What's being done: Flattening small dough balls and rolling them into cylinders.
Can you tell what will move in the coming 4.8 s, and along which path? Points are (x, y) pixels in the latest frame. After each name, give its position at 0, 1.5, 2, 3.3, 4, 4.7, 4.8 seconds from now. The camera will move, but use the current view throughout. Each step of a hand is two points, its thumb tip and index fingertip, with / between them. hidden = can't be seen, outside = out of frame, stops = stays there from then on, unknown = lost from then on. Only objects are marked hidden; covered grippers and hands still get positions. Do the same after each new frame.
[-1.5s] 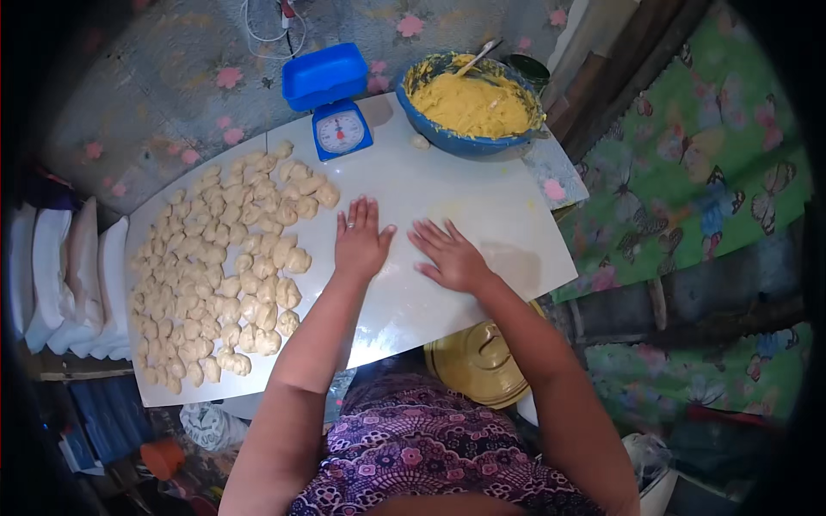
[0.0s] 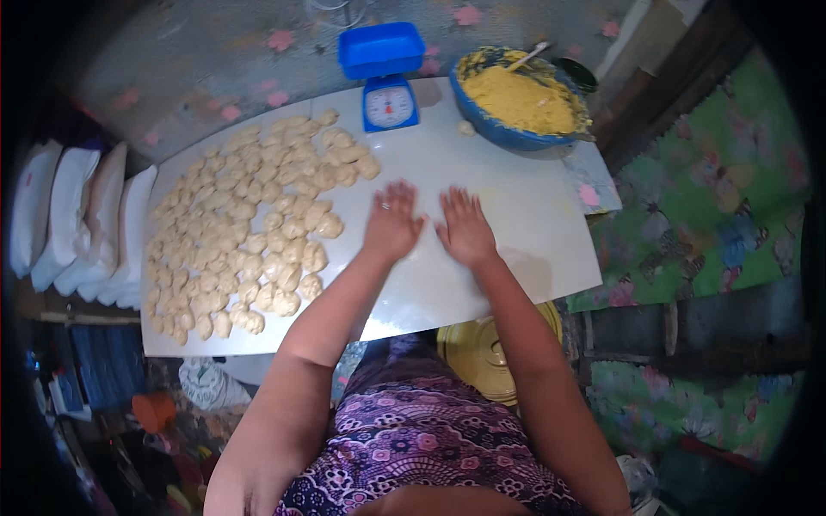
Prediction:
pale dough ball: (310, 285) (417, 260) (405, 236) (373, 281) (378, 278) stops
left hand: (424, 220)/(411, 186) (403, 273)/(412, 231) (345, 211)/(350, 196) (397, 340)/(384, 298) (385, 348)/(377, 307) (385, 306)/(358, 267) (393, 299)/(369, 256)
right hand: (437, 224)/(444, 195) (424, 253)/(422, 255) (415, 264)/(413, 237) (365, 283)/(356, 247) (400, 329)/(398, 285) (405, 336)/(394, 294) (387, 309)/(380, 269)

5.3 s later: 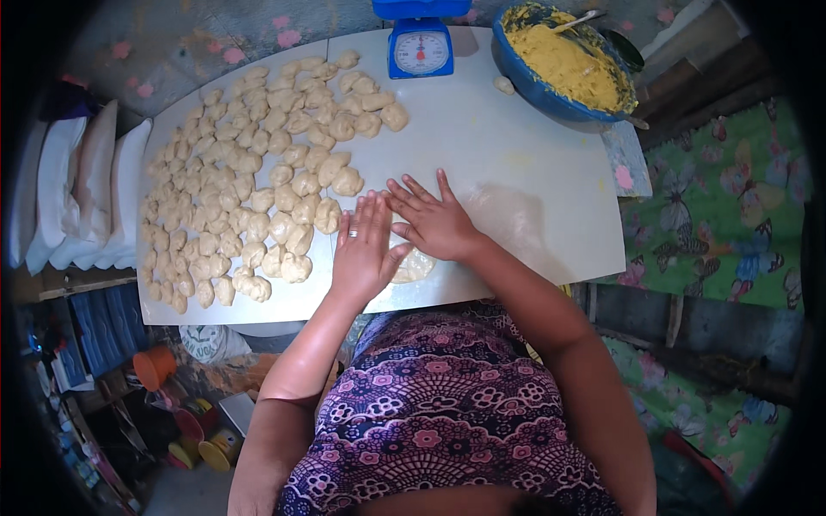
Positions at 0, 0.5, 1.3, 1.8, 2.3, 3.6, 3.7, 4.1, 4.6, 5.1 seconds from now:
pale dough ball: (405, 253) (393, 234) (395, 240) (392, 243) (433, 231) stops
pale dough ball: (328, 215) (328, 215) (328, 215) (341, 210) (355, 204) (467, 238) (471, 232) (460, 241) (460, 234) (460, 228)
left hand: (407, 245)/(382, 205) (401, 330)/(401, 278) (411, 264)/(379, 219) (353, 226)/(338, 197) (322, 182)/(334, 179) (462, 261)/(465, 231) (464, 250)/(469, 226) (479, 305)/(482, 261) (478, 308)/(473, 261) (478, 302)/(471, 250)
right hand: (396, 227)/(387, 193) (421, 311)/(412, 263) (412, 253)/(414, 209) (410, 225)/(417, 182) (386, 222)/(382, 186) (470, 300)/(474, 256) (460, 296)/(465, 253) (463, 268)/(463, 232) (409, 200)/(412, 159) (458, 189)/(464, 145)

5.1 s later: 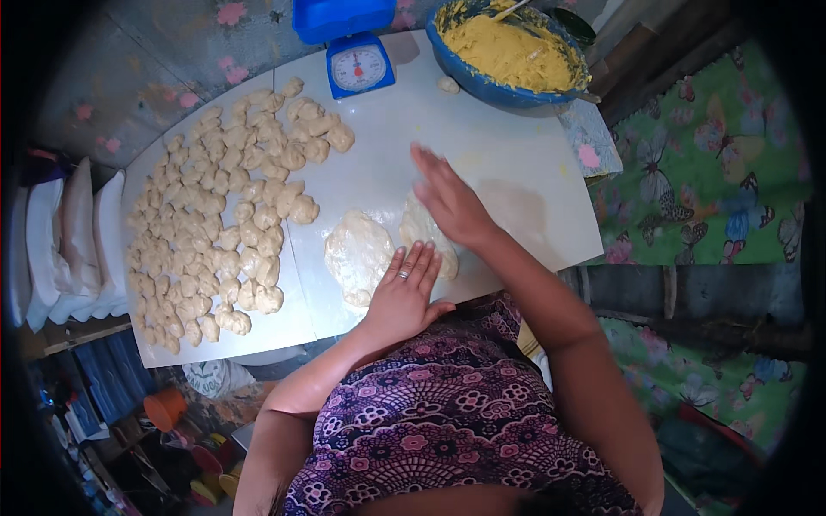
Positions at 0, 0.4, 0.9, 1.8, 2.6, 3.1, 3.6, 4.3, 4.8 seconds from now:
left hand: (451, 306)/(437, 255) (437, 330)/(432, 273) (433, 277)/(413, 227) (430, 257)/(414, 208) (434, 298)/(412, 248) (427, 324)/(422, 271) (439, 320)/(444, 279) (443, 329)/(444, 277) (438, 328)/(433, 273)
right hand: (411, 198)/(413, 152) (444, 316)/(443, 268) (426, 266)/(426, 219) (443, 263)/(437, 222) (434, 257)/(437, 216) (441, 322)/(437, 274) (447, 318)/(449, 267) (453, 319)/(455, 268) (453, 303)/(462, 252)

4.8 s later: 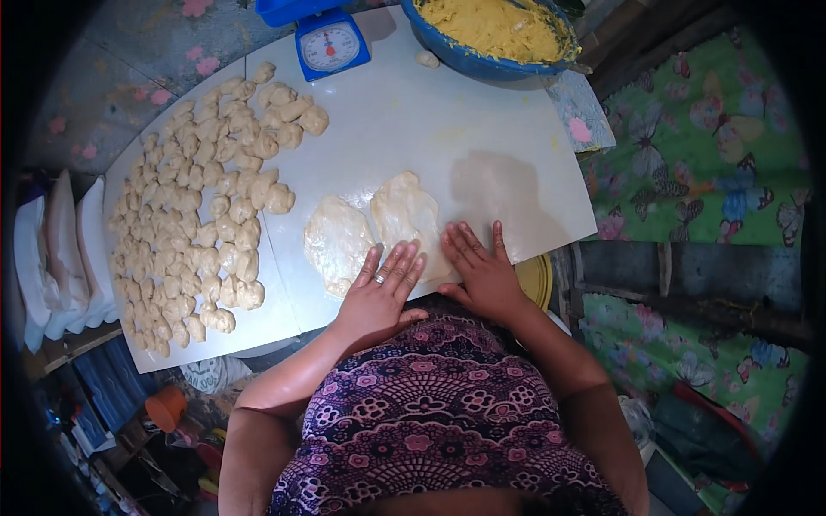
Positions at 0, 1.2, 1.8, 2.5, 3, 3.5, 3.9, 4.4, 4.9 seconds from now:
pale dough ball: (279, 199) hidden (256, 184) (315, 145) (478, 204) (482, 216) (482, 223) (477, 214) (471, 207)
left hand: (426, 315)/(417, 257) (333, 219)/(321, 187) (234, 175)/(240, 166) (300, 154)/(288, 122) (419, 215)/(425, 187) (459, 229)/(464, 197) (480, 231)/(484, 197) (471, 267)/(460, 217) (469, 265)/(451, 219)
right hand: (440, 288)/(447, 234) (356, 206)/(352, 171) (324, 195)/(320, 161) (326, 164)/(308, 137) (485, 249)/(482, 204) (480, 266)/(484, 219) (468, 272)/(478, 224) (461, 209)/(460, 171) (405, 160)/(419, 121)

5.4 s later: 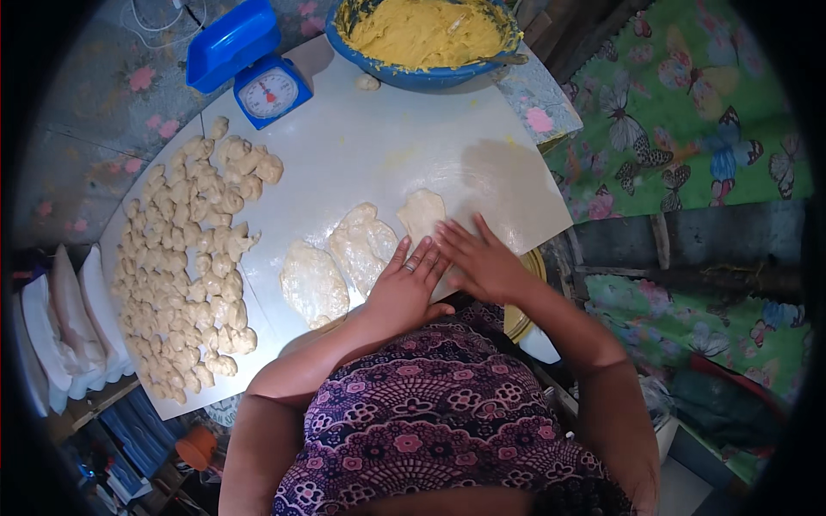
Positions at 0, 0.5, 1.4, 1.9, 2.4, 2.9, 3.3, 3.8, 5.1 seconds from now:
pale dough ball: (425, 219) (426, 225) (438, 235) (433, 237) (441, 239) (441, 229) (439, 226) (424, 217) (447, 255)
pale dough ball: (239, 241) (239, 241) (239, 241) (239, 241) (239, 241) (239, 241) (239, 241) (239, 241) (384, 195)
left hand: (450, 310)/(445, 253) (444, 328)/(453, 271) (430, 328)/(430, 274) (439, 268)/(417, 214) (433, 258)/(405, 207) (451, 324)/(459, 273) (447, 324)/(458, 279) (418, 303)/(420, 256) (362, 209)/(358, 159)
right hand: (446, 275)/(435, 232) (451, 266)/(455, 222) (455, 321)/(447, 276) (430, 224)/(429, 185) (410, 203)/(407, 166) (459, 203)/(474, 164) (459, 220)/(474, 182) (420, 207)/(427, 164) (389, 207)/(376, 180)

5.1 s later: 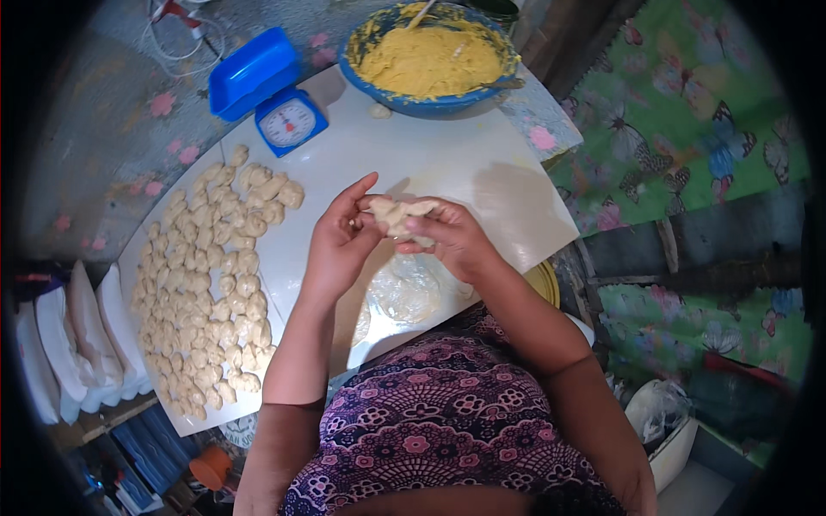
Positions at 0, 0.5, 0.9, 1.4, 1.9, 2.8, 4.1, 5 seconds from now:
pale dough ball: (401, 217) (495, 208) (496, 209) (510, 205) (511, 197) (500, 223) (496, 218) (504, 212)
left hand: (381, 230)/(376, 184) (479, 245)/(485, 210) (476, 211)/(484, 191) (497, 210)/(498, 191) (457, 191)/(455, 171) (495, 273)/(497, 229) (496, 255)/(478, 210) (515, 293)/(507, 238)
right hand: (406, 228)/(393, 204) (496, 206)/(483, 188) (495, 215)/(488, 200) (502, 217)/(511, 184) (528, 228)/(537, 192) (509, 250)/(505, 219) (476, 148)/(494, 120) (514, 288)/(515, 248)

